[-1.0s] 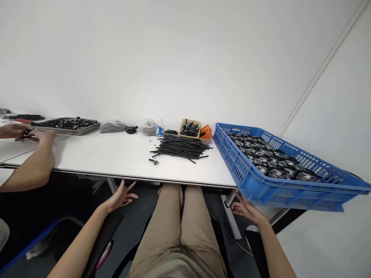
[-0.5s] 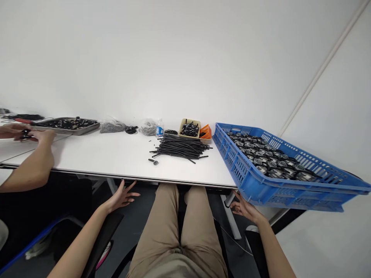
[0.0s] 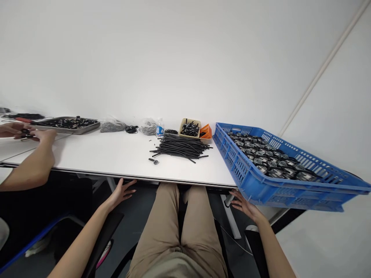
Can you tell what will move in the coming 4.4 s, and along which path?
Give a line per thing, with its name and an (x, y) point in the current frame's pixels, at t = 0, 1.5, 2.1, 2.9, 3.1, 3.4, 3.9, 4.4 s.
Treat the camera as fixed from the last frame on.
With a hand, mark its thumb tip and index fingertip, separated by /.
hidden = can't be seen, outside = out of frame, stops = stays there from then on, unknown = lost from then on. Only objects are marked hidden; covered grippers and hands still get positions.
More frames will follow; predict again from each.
left hand: (123, 177)/(136, 179) (123, 177)/(137, 179) (123, 177)/(137, 179) (126, 177)/(137, 180) (129, 178)/(137, 181) (129, 179)/(137, 181) (128, 179)/(136, 181) (132, 181)/(138, 182)

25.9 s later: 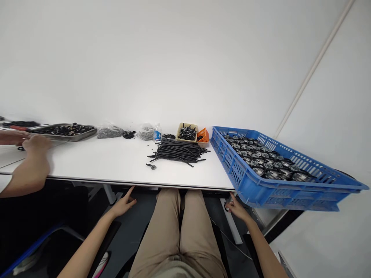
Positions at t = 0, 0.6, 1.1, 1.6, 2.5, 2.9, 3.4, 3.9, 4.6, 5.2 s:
left hand: (137, 198)/(133, 185) (137, 199)/(133, 185) (137, 199)/(133, 185) (136, 199)/(133, 185) (132, 203)/(133, 185) (133, 197)/(137, 186) (136, 213)/(131, 214) (134, 203)/(136, 204) (134, 210)/(136, 207) (132, 212)/(136, 207)
right hand: (227, 203)/(229, 191) (227, 203)/(228, 190) (227, 203)/(229, 191) (227, 204)/(228, 191) (227, 203)/(228, 191) (227, 203)/(228, 191) (227, 203)/(228, 191) (227, 202)/(227, 191) (224, 211)/(221, 205) (225, 211)/(222, 205)

